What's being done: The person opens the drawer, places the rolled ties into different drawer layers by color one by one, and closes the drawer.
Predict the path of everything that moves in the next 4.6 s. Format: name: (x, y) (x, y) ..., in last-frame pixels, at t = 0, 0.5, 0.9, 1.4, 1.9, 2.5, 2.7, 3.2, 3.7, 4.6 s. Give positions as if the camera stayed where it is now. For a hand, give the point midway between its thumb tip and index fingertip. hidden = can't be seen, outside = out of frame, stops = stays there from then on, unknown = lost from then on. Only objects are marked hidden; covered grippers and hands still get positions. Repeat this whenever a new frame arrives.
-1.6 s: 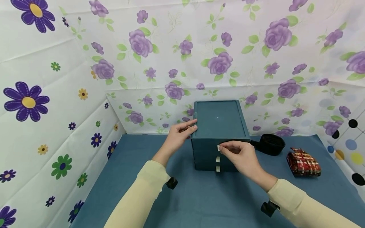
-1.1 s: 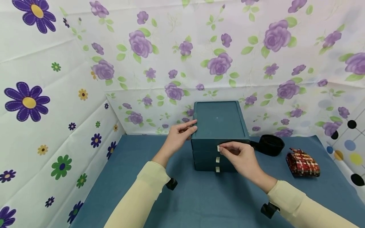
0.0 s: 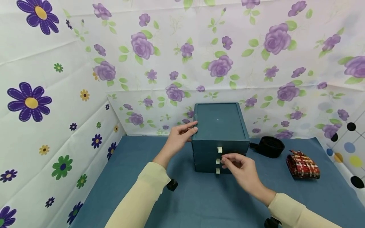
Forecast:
teal drawer with white handle: (218, 160) (218, 160) (218, 160) (219, 159) (219, 159) (219, 159) (219, 160) (219, 161) (219, 165) (220, 169)
right hand: (220, 157) (217, 161) (216, 161) (215, 160) (215, 160) (215, 160) (215, 161) (215, 161) (215, 165) (215, 170)

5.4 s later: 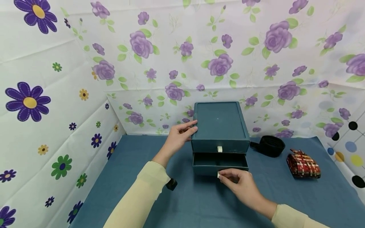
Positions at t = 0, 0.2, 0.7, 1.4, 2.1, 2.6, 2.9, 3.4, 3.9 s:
teal drawer with white handle: (220, 172) (220, 172) (220, 175) (221, 176) (221, 179) stops
right hand: (215, 173) (215, 174) (216, 176) (216, 178) (216, 181) (216, 182) (216, 184) (217, 181) (235, 148)

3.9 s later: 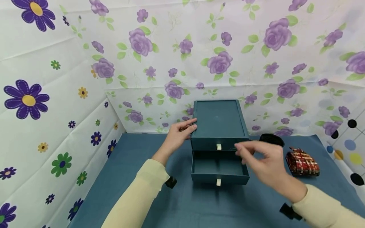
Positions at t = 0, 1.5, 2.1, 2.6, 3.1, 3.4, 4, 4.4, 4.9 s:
rolled black tie: (271, 139) (268, 142) (267, 141) (268, 142) (269, 142) (269, 142) (267, 138) (268, 136) (271, 129)
right hand: (234, 146) (262, 136) (262, 139) (261, 140) (264, 141) (263, 140) (262, 135) (263, 133) (266, 126)

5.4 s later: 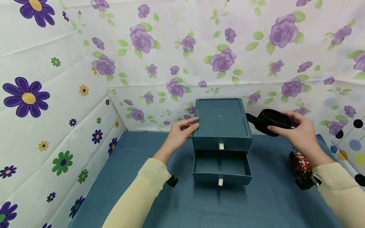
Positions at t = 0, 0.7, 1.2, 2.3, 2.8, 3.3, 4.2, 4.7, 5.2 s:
rolled black tie: (274, 122) (263, 123) (240, 146) (229, 160) (228, 162) (226, 161) (225, 160) stops
right hand: (271, 119) (260, 123) (236, 146) (223, 160) (221, 161) stops

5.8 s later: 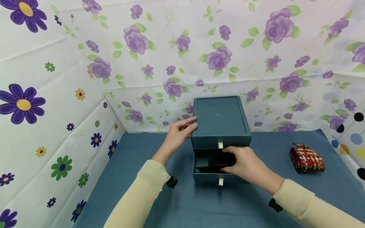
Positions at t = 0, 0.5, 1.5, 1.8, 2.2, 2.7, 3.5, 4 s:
right hand: (218, 160) (220, 160) (221, 160) (223, 160) (230, 153) (237, 148) (221, 176) (222, 182)

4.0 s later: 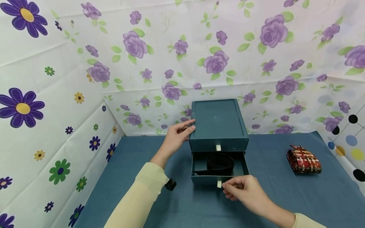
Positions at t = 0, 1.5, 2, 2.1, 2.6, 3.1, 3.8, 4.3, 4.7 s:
teal drawer with white handle: (220, 181) (220, 178) (219, 175) (219, 175) (219, 172) (219, 169) (218, 166) (218, 163) (218, 161)
right hand: (220, 184) (216, 182) (216, 178) (216, 178) (216, 175) (216, 172) (215, 168) (215, 165) (215, 162)

